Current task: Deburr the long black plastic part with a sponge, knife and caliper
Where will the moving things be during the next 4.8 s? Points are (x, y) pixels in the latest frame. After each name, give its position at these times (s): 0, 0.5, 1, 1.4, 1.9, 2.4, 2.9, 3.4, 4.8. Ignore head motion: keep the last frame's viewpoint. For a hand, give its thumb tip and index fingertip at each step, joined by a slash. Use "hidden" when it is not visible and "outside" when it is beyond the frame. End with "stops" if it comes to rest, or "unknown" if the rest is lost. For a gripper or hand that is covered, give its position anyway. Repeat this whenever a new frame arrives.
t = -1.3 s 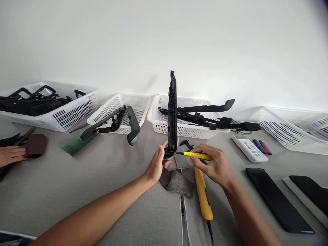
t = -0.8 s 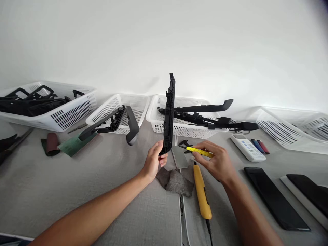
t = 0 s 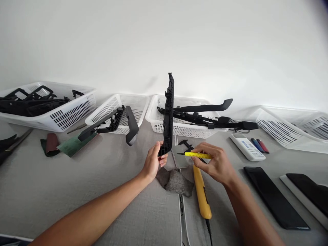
long black plastic part: (169, 116) (171, 117) (171, 117) (173, 119) (175, 121) (173, 120) (172, 130) stops
yellow utility knife: (196, 155) (197, 154) (196, 156) (197, 149) (197, 152) (200, 149) stops
left hand: (161, 141)/(166, 146) (163, 143)/(168, 146) (161, 140)/(167, 143) (166, 145)/(171, 140) (168, 146)/(171, 141) (167, 146)/(171, 143) (172, 151)/(175, 150) (168, 147)/(173, 151) (169, 148)/(174, 152)
right hand: (192, 156)/(191, 156) (193, 155)/(194, 155) (193, 158)/(193, 157) (194, 149)/(193, 150) (194, 153)/(194, 155) (196, 149)/(197, 152) (195, 151)/(195, 151) (194, 152)/(193, 153) (193, 150)/(193, 149)

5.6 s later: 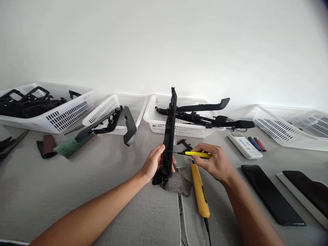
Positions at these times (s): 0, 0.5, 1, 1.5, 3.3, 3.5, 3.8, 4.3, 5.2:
long black plastic part: (169, 135) (167, 137) (168, 139) (166, 141) (167, 149) (167, 153) (166, 156) (165, 156) (166, 160)
yellow utility knife: (195, 154) (197, 149) (196, 150) (196, 149) (186, 151) (188, 148) (191, 145) (193, 150) (196, 146)
left hand: (166, 144)/(172, 151) (163, 142)/(171, 149) (165, 144)/(170, 151) (164, 143)/(169, 150) (160, 144)/(172, 152) (165, 144)/(170, 156) (166, 145)/(164, 157) (164, 144)/(164, 157) (170, 151)/(170, 155)
right hand: (193, 155)/(193, 157) (193, 149)/(192, 150) (192, 151)/(192, 150) (191, 149)/(191, 149) (183, 152)/(181, 152) (185, 148)/(183, 146) (186, 147)/(184, 140) (188, 151)/(184, 146) (192, 146)/(189, 141)

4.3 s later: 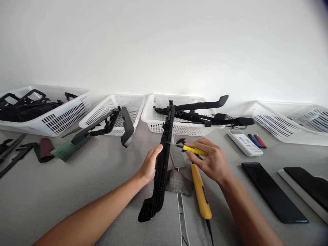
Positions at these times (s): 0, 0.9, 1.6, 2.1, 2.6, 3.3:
long black plastic part: (163, 156) (165, 161) (163, 162) (160, 161) (162, 173) (169, 173)
left hand: (163, 144)/(163, 157) (168, 151)/(169, 155) (166, 149)/(170, 149) (160, 146)/(166, 142) (165, 145)/(167, 150) (167, 146)/(167, 150)
right hand: (187, 150)/(183, 146) (191, 145)/(188, 141) (187, 150)/(183, 146) (186, 155)/(182, 153) (187, 149)/(182, 147) (185, 150)/(180, 147)

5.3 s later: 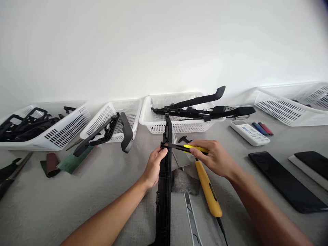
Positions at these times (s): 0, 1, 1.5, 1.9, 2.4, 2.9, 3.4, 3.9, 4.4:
long black plastic part: (165, 177) (165, 180) (165, 180) (164, 181) (162, 192) (163, 193) (163, 192) (163, 193) (163, 196)
yellow utility knife: (192, 148) (196, 144) (195, 149) (197, 140) (197, 144) (198, 144) (196, 146) (193, 147) (195, 145)
left hand: (169, 148)/(170, 154) (170, 149)/(175, 151) (171, 151)/(173, 154) (166, 148)/(173, 146) (168, 150)/(171, 147) (168, 149)/(169, 149) stops
right hand: (189, 148)/(185, 151) (192, 145)/(186, 140) (191, 148)/(192, 155) (192, 141)/(189, 136) (192, 145)/(188, 142) (193, 146)/(188, 144) (192, 148)/(188, 148) (188, 149)/(183, 146) (189, 147)/(185, 144)

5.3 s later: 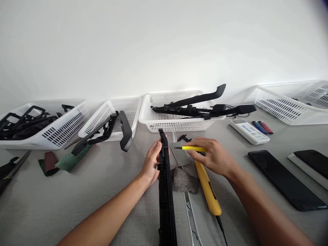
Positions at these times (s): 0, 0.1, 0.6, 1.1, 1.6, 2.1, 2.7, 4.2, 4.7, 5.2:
long black plastic part: (166, 191) (167, 191) (164, 186) (165, 180) (166, 174) (165, 174) (169, 167) (171, 166) (171, 166) (168, 160)
yellow utility knife: (192, 148) (192, 146) (193, 146) (193, 145) (196, 141) (196, 145) (193, 141) (185, 149) (189, 147) (195, 140)
left hand: (163, 141)/(168, 138) (162, 140)/(169, 139) (165, 150)/(171, 145) unknown
right hand: (188, 150)/(184, 149) (188, 148)/(184, 147) (189, 146)/(185, 147) (189, 146)/(185, 146) (191, 141)/(187, 140) (190, 147)/(186, 147) (190, 141)/(185, 138) (181, 149)/(187, 156) (184, 148)/(187, 152) (190, 141)/(190, 139)

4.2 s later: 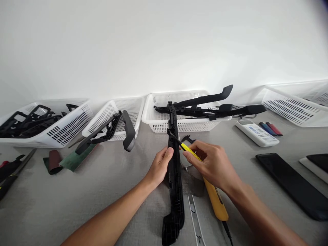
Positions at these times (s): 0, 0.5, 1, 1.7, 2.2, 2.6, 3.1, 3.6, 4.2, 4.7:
long black plastic part: (175, 167) (175, 167) (171, 161) (171, 154) (171, 142) (168, 141) (171, 140) (172, 136) (170, 130) (170, 131)
yellow utility knife: (189, 150) (194, 148) (200, 141) (200, 148) (199, 143) (199, 146) (197, 145) (198, 145) (200, 146) (201, 155)
left hand: (174, 147)/(181, 153) (174, 147)/(182, 150) (172, 147)/(180, 149) (173, 150)/(177, 149) (177, 155)/(175, 152) (175, 153)/(172, 150) (178, 150)/(174, 151) (180, 153)/(177, 149) (174, 147)/(173, 146) (168, 145)/(172, 148)
right hand: (185, 150)/(191, 158) (188, 149)/(192, 153) (195, 142)/(194, 140) (195, 148)/(196, 151) (195, 143)/(195, 146) (194, 146)/(196, 150) (192, 146)/(192, 147) (193, 144)/(193, 146) (195, 146)/(195, 149) (195, 158)/(195, 158)

